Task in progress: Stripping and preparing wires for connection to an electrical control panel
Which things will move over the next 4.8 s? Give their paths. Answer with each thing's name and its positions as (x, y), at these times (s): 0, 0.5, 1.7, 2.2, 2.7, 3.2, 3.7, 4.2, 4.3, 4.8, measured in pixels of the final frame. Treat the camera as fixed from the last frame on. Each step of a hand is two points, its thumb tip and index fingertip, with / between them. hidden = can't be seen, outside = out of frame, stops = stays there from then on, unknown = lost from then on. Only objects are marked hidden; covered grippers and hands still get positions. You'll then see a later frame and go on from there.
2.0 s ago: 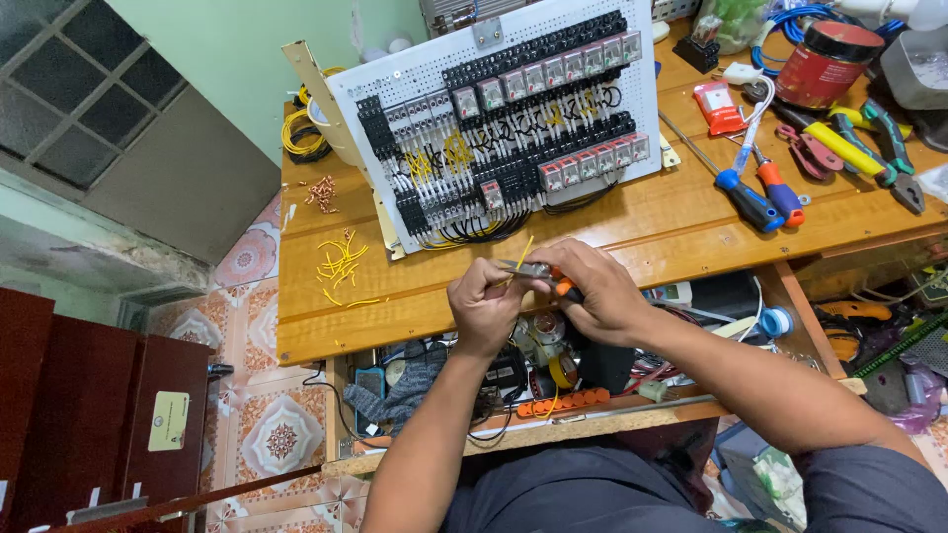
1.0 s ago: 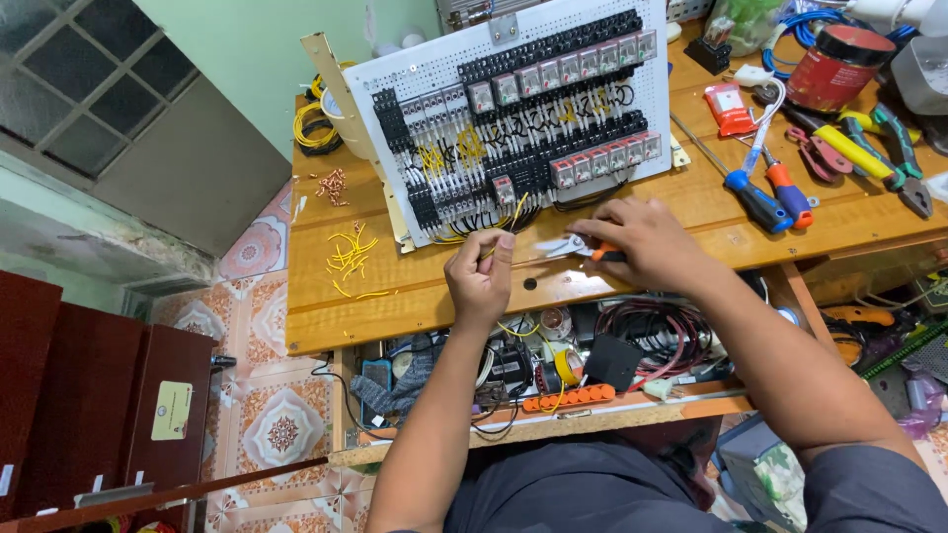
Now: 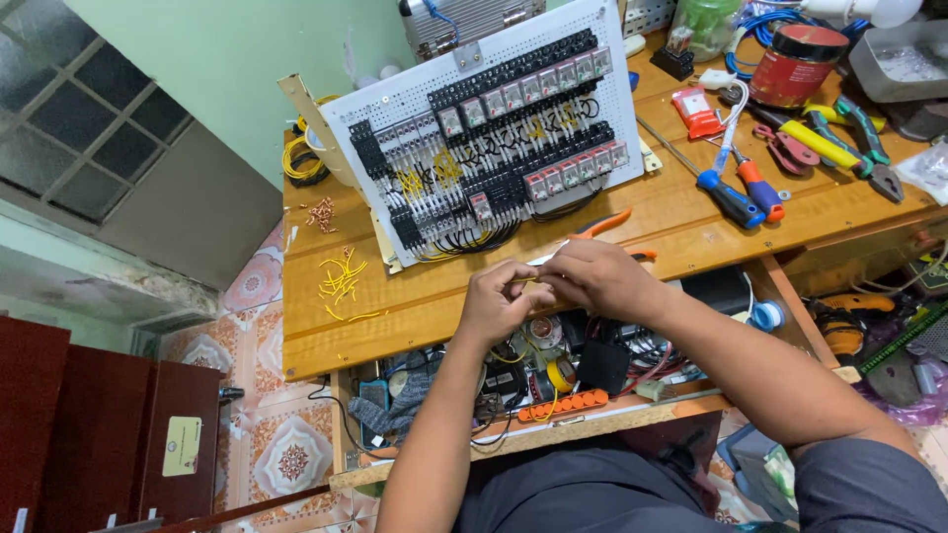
long yellow wire: (526, 281) (504, 277) (491, 268) (483, 267) (490, 259) (490, 251) (484, 255) (488, 308) (486, 308) (499, 304)
left hand: (553, 294)/(537, 281) (537, 268)/(501, 283) (505, 268)/(497, 252) (493, 256)/(497, 246) (499, 253)/(505, 242) (499, 247)/(503, 241) (491, 247)/(496, 240) (491, 255)/(494, 245) (486, 249)/(491, 240) (486, 245)/(495, 244)
right hand: (547, 280)/(547, 273) (554, 273)/(560, 270) (483, 353)/(462, 291) unknown

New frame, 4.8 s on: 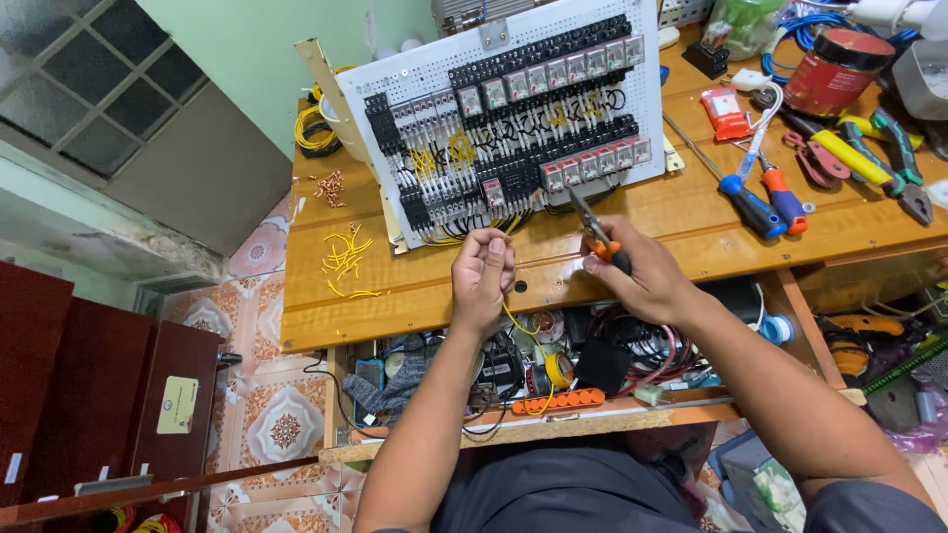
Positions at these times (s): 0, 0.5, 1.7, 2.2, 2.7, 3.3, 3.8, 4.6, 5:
orange-handled snips: (601, 243) (615, 240) (600, 251) (597, 259) (601, 264) (600, 267) (593, 277) (590, 260) (598, 247)
long yellow wire: (505, 301) (517, 285) (548, 238) (560, 246) (564, 251) (566, 260) (558, 265) (540, 257) (515, 243)
left hand: (498, 238)/(507, 238) (506, 226)/(507, 225) (568, 225)/(566, 224) (572, 236)/(566, 238) (566, 244)/(572, 243) (582, 269)/(573, 271) (583, 265)/(544, 292) (564, 258)/(538, 269) (516, 232)/(529, 236)
right hand: (588, 264)/(589, 233) (604, 257)/(601, 191) (589, 273)/(578, 219) (584, 277)/(571, 231) (590, 273)/(581, 237) (594, 278)/(586, 244) (576, 284)/(564, 252) (586, 283)/(572, 234) (591, 270)/(587, 224)

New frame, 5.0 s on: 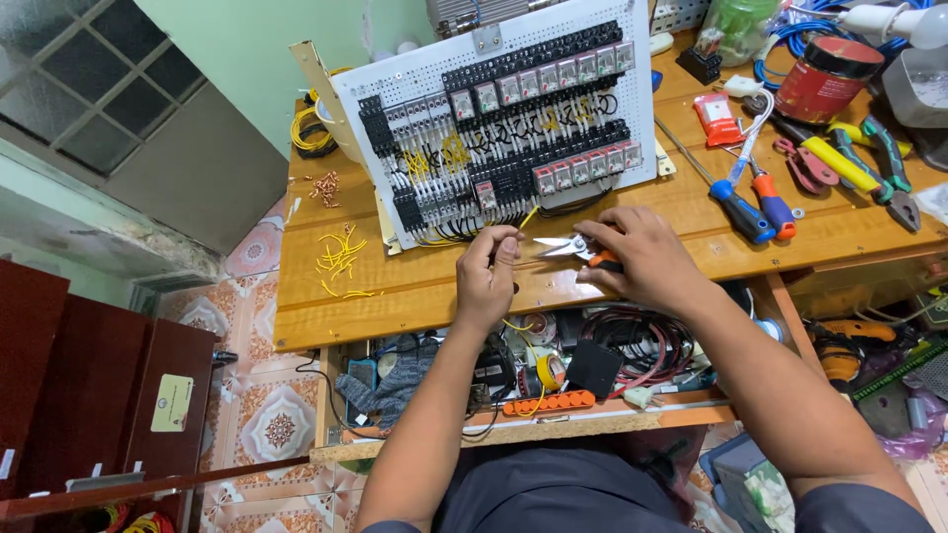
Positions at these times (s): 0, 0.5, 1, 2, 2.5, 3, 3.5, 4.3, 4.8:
long yellow wire: (507, 246) (525, 258) (536, 276) (520, 290) (522, 286) (514, 285) (509, 310) (500, 244) (510, 311)
left hand: (508, 235)/(520, 238) (531, 248)/(538, 252) (552, 273)/(550, 281) (532, 253)/(530, 249) (526, 250)/(524, 245) (520, 248)/(520, 243) (523, 245)/(513, 241) (512, 225)/(435, 262) (500, 233)/(500, 229)
right hand: (582, 273)/(579, 227) (579, 269)/(582, 224) (553, 278)/(556, 264) (539, 303)/(553, 316) (548, 306)/(564, 315) (558, 316)/(575, 329) (598, 331)/(611, 349) (373, 286)/(383, 284) (400, 282)/(392, 262)

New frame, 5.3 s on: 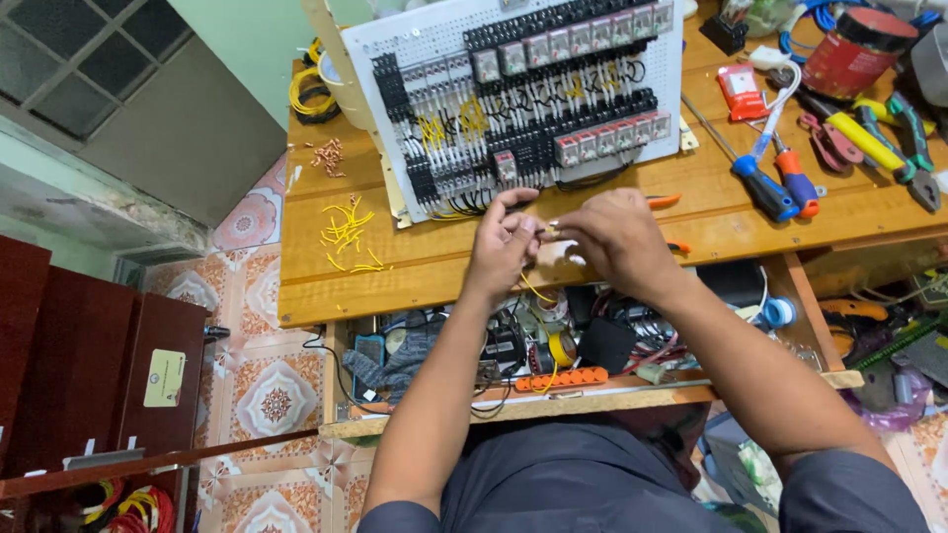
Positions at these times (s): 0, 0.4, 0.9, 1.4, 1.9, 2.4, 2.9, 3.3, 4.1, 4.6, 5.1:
long yellow wire: (524, 266) (535, 261) (545, 240) (555, 248) (552, 243) (555, 242) (548, 245) (546, 251) (554, 240) (550, 240) (562, 232)
left hand: (528, 219)/(530, 193) (540, 233)/(538, 197) (553, 236)/(560, 221) (568, 245)/(576, 249) (553, 228)/(551, 258) (557, 238)/(568, 224) (543, 226)/(557, 250) (539, 234)/(558, 270) (547, 227)/(554, 244) (542, 225)/(551, 242) (554, 227)/(557, 224)
right hand: (564, 232)/(559, 221) (594, 211)/(596, 208) (597, 208)/(601, 207) (579, 229)/(588, 229) (576, 233)/(583, 233) (602, 205)/(605, 211) (603, 211)/(609, 224) (604, 214)/(613, 240) (613, 205)/(629, 253) (613, 209)/(620, 252) (594, 221)/(600, 237)

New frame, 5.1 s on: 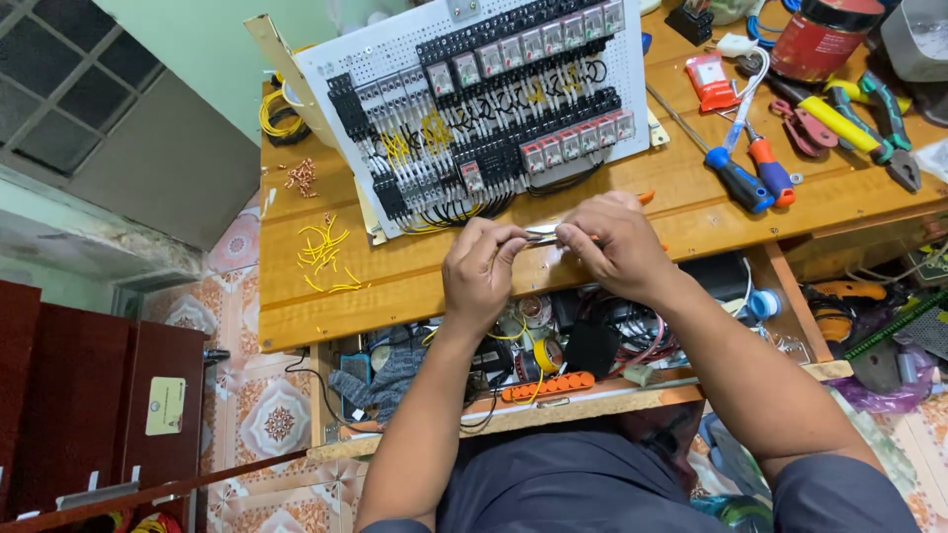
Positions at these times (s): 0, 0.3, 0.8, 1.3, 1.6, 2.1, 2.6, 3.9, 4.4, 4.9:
long yellow wire: (530, 240) (527, 244) (533, 249) (539, 257) (543, 259) (542, 260) (538, 268) (540, 260) (549, 270) (531, 249)
left hand: (521, 236)/(525, 232) (522, 238)/(523, 236) (539, 248)/(534, 246) (548, 253)/(545, 247) (549, 257)/(549, 248) (551, 260)/(553, 249) (546, 256)/(547, 255) (549, 266)/(541, 258) (552, 277)/(553, 261) (525, 252)/(531, 247)
right hand: (562, 227)/(570, 242) (549, 238)/(550, 232) (544, 249)/(547, 245) (548, 258)/(558, 259) (550, 262)/(562, 266) (558, 261)/(561, 270) (549, 254)/(561, 254) (552, 256)/(557, 261) (553, 264)/(554, 273) (563, 239)/(546, 234)

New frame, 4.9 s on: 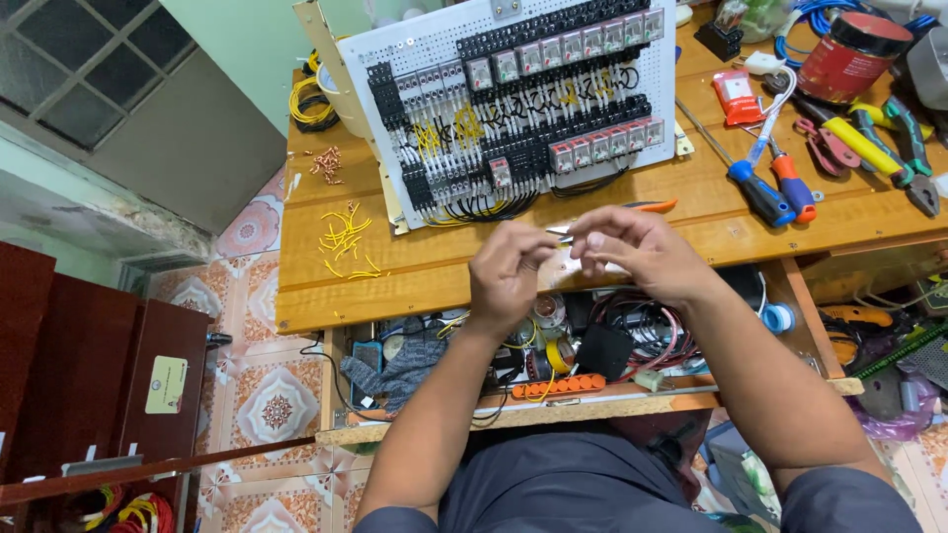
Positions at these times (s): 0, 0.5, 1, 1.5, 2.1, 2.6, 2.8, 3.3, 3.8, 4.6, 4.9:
long yellow wire: (557, 246) (562, 241) (560, 240) (557, 246) (485, 257) (423, 238) (418, 234) (423, 232) (232, 170) (517, 256) (518, 259)
left hand: (553, 248)/(558, 243) (556, 238)/(564, 229) (548, 235)/(558, 238) (554, 242)/(554, 236) (484, 227)/(487, 219) (406, 169)/(387, 174) (420, 171)/(404, 161) (423, 156)/(417, 140) (160, 34)/(109, 42) (488, 239)/(478, 237) (505, 240)/(496, 239)
right hand: (589, 239)/(572, 233) (564, 254)/(561, 241) (560, 245)/(565, 241) (565, 245)/(571, 247) (503, 217)/(512, 223) (442, 159)/(459, 169) (447, 153)/(460, 158) (425, 161)/(418, 106) unknown

